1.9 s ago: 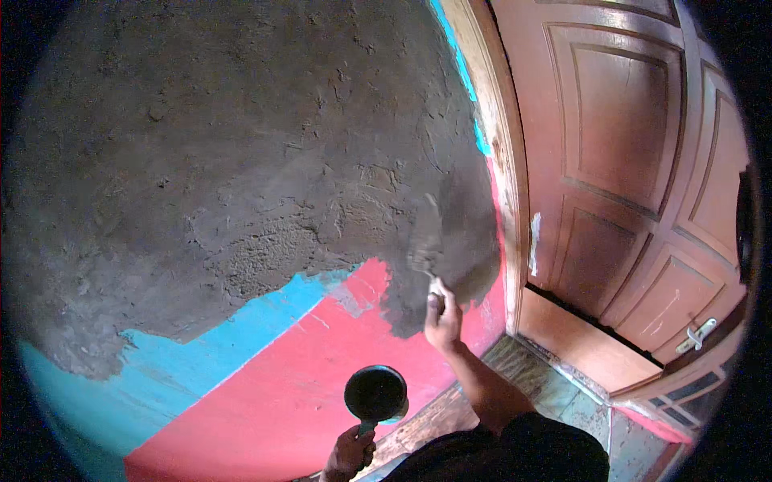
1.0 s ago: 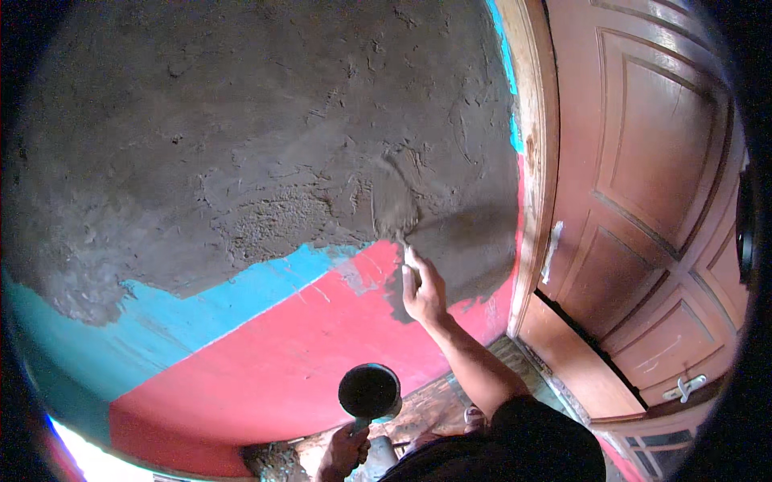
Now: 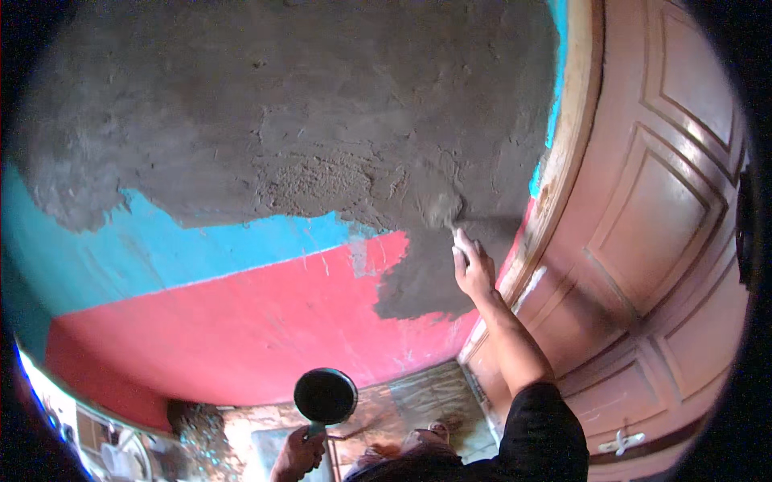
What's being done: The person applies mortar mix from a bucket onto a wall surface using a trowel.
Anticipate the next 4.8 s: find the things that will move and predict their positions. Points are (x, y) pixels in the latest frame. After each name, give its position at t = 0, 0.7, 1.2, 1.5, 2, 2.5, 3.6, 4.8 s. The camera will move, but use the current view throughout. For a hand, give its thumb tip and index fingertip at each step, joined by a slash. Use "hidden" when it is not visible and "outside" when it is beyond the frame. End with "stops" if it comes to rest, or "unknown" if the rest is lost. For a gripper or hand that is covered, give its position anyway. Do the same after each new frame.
pointed metal trowel with wooden handle: (443, 208) (437, 247) (455, 234) (462, 205) (460, 219) (451, 220) (364, 190) (352, 183)
teal plastic dipper with handle: (326, 398) (382, 411) (380, 428) (377, 424) (382, 416) (387, 410) (386, 399) (379, 406)
left hand: (318, 433)/(318, 425) (400, 443)/(404, 447) (403, 454)/(407, 459) (399, 452)/(400, 456) (404, 446)/(406, 449) (409, 442)/(409, 444) (406, 432)/(405, 433) (394, 438)/(394, 441)
right hand: (459, 249)/(463, 231) (476, 267)/(465, 252) (491, 252)/(482, 238) (496, 226)/(486, 211) (498, 231)/(488, 218) (490, 231)/(479, 217) (431, 201)/(405, 187) (409, 209)/(388, 191)

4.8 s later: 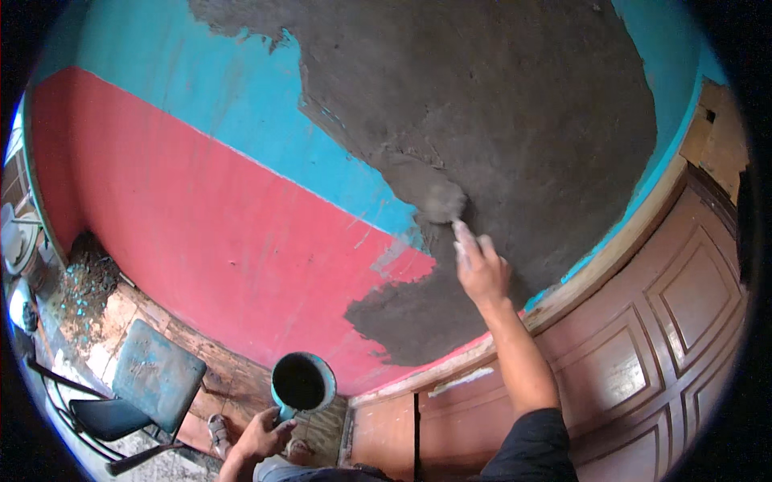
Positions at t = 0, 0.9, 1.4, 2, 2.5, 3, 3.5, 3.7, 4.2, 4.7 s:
pointed metal trowel with wooden handle: (439, 199) (434, 191) (434, 187) (438, 217) (453, 226) (456, 214) (481, 216) (425, 199) (415, 201) (426, 191)
teal plastic dipper with handle: (302, 383) (296, 382) (297, 385) (310, 379) (314, 384) (319, 386) (296, 383) (290, 369) (276, 345) (282, 347)
left hand: (295, 421)/(290, 423) (292, 420)/(286, 423) (293, 423)/(286, 426) (297, 417)/(293, 418) (294, 418)/(293, 417) (307, 422)/(302, 425) (284, 418)/(278, 422) (266, 407)/(265, 404) (247, 374)/(250, 376) (247, 368)/(252, 370)
right hand: (460, 248)/(460, 224) (457, 247)/(459, 221) (456, 245)/(460, 220) (451, 271)/(456, 247) (450, 280)/(462, 259) (461, 273)/(467, 250) (475, 270)/(488, 246) (436, 251)/(439, 228) (429, 257)/(429, 232) (431, 254)/(440, 227)

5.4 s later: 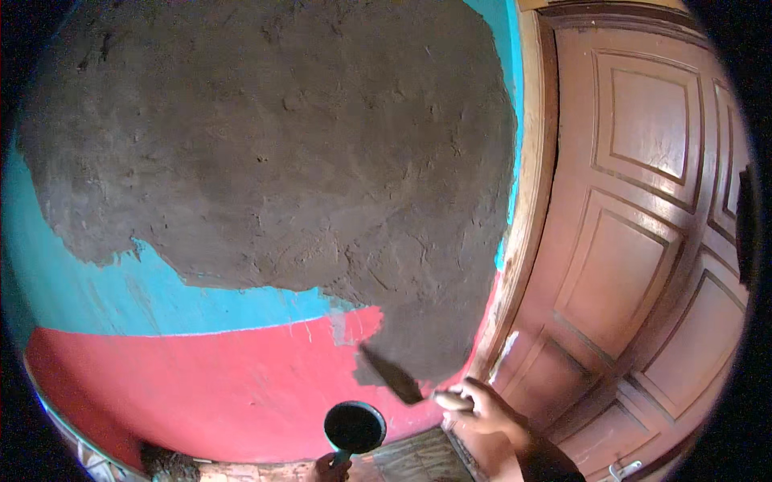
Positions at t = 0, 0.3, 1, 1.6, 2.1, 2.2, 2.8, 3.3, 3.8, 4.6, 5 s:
pointed metal trowel with wooden handle: (403, 384) (401, 451) (392, 478) (391, 480) (412, 456) (408, 455) (424, 433) (438, 396) (467, 282) (470, 196) (408, 208)
teal plastic dipper with handle: (355, 428) (377, 436) (388, 462) (374, 453) (372, 442) (367, 439) (371, 429) (394, 396) (410, 379) (368, 405) (374, 403)
left hand: (339, 464)/(344, 464) (346, 460)/(353, 459) outside/(366, 481) outside/(351, 481) outside/(349, 468) outside/(349, 470) (359, 467)/(357, 470) (384, 433)/(384, 436) (396, 419)/(397, 421) (359, 445)/(362, 439) (362, 446)/(368, 442)
right hand: (447, 416)/(449, 391) (441, 456)/(431, 447) (405, 479)/(412, 471) outside/(412, 480) outside/(443, 481) (445, 481)/(440, 481) (459, 468)/(448, 459) (474, 430)/(463, 422) (485, 323)/(482, 326) (468, 255)/(484, 233) (423, 263)/(430, 240)

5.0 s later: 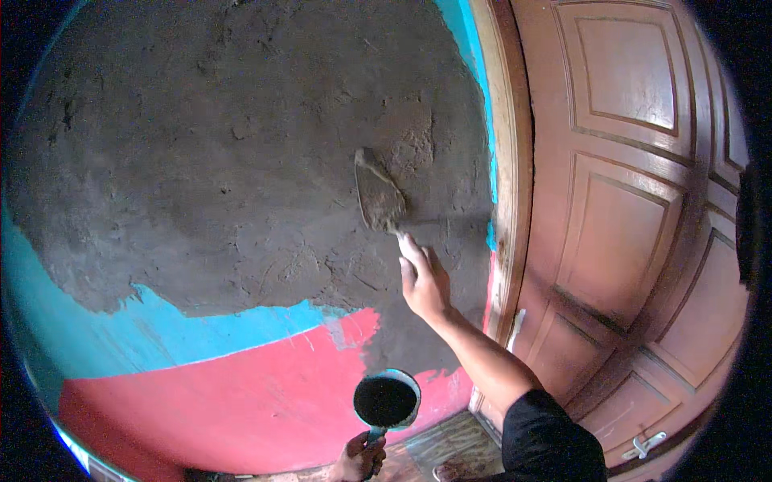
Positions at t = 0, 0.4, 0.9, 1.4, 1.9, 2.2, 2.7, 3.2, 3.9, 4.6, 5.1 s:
pointed metal trowel with wooden handle: (384, 205) (430, 164) (439, 159) (444, 150) (432, 170) (400, 193) (405, 414) (449, 454) (448, 438) (407, 443) (413, 443)
teal plastic dipper with handle: (386, 400) (375, 405) (389, 401) (379, 405) (387, 399) (385, 404) (374, 412) (396, 428) (378, 419) (389, 436) (398, 441)
left hand: (379, 443)/(385, 439) (369, 442)/(373, 443) (379, 440)/(387, 436) (371, 437)/(378, 437) (375, 429)/(381, 436) (370, 436)/(379, 439) (377, 445)/(377, 449) (391, 458)/(394, 459) (375, 451)/(376, 455) (374, 470)/(375, 457) (378, 472)/(379, 457)
right hand: (409, 258)/(411, 235) (439, 220)/(446, 196) (453, 213)/(460, 191) (452, 200)/(462, 179) (444, 225)/(453, 203) (421, 250)/(424, 227) (446, 441)/(443, 431) (474, 480)/(477, 472) (464, 476)/(473, 461) (449, 455)/(455, 436) (431, 424)/(432, 416)

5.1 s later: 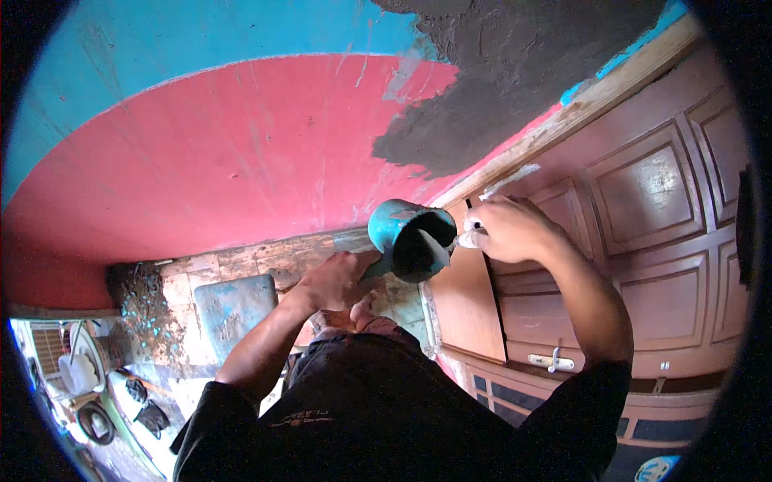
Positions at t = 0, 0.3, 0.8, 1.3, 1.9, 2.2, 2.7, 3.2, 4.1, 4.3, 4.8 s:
pointed metal trowel with wooden handle: (439, 251) (455, 232) (477, 221) (498, 200) (488, 205) (492, 213) (545, 151) (563, 119) (550, 126) (559, 122) (524, 154)
teal plastic dipper with handle: (410, 241) (430, 223) (462, 191) (466, 166) (476, 161) (483, 165) (474, 172) (447, 178) (435, 188) stops
left hand: (379, 281)/(376, 258) (398, 262)/(397, 243) (434, 228)/(426, 219) (435, 201)/(437, 192) (451, 193)/(450, 189) (455, 192)/(454, 189) (444, 195)/(443, 194) (418, 205)/(417, 204) (406, 214)/(402, 210) stops
right hand: (474, 234)/(471, 225) (494, 223)/(488, 221) (520, 234)/(514, 234) (507, 245)/(501, 238) (503, 245)/(495, 245) (501, 249)/(495, 253) (517, 187)/(523, 181) (539, 138)/(526, 126) (530, 144)/(507, 137) (543, 141)/(522, 132) (493, 189)/(484, 191)

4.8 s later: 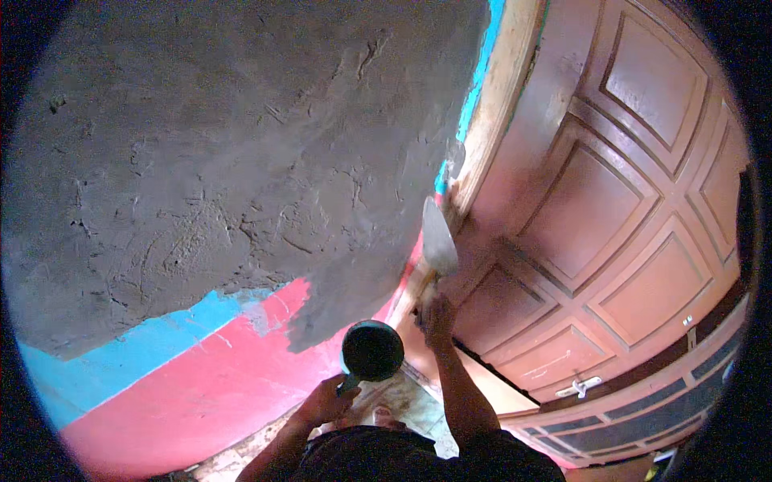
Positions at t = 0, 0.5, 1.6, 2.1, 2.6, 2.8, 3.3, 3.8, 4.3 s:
pointed metal trowel with wooden handle: (439, 247) (452, 248) (450, 218) (445, 203) (433, 198) (435, 202) (432, 256) (398, 378) (408, 363)
teal plastic dipper with handle: (373, 351) (379, 356) (377, 354) (359, 359) (366, 359) (366, 357) (366, 354) (383, 344) (384, 353)
left hand: (356, 392)/(355, 383) (363, 397)/(360, 391) (361, 395)/(361, 389) (349, 399)/(343, 393) (353, 398)/(347, 392) (353, 399)/(349, 391) (353, 391)/(350, 387) (365, 388)/(364, 374) (361, 397)/(359, 383)
right hand: (428, 302)/(421, 307) (426, 314)/(434, 301) (420, 273)/(433, 266) (434, 249)/(437, 246) (425, 241)/(434, 237) (427, 249)/(439, 241) (422, 299)/(425, 290) (433, 397)/(446, 388) (431, 370)/(437, 363)

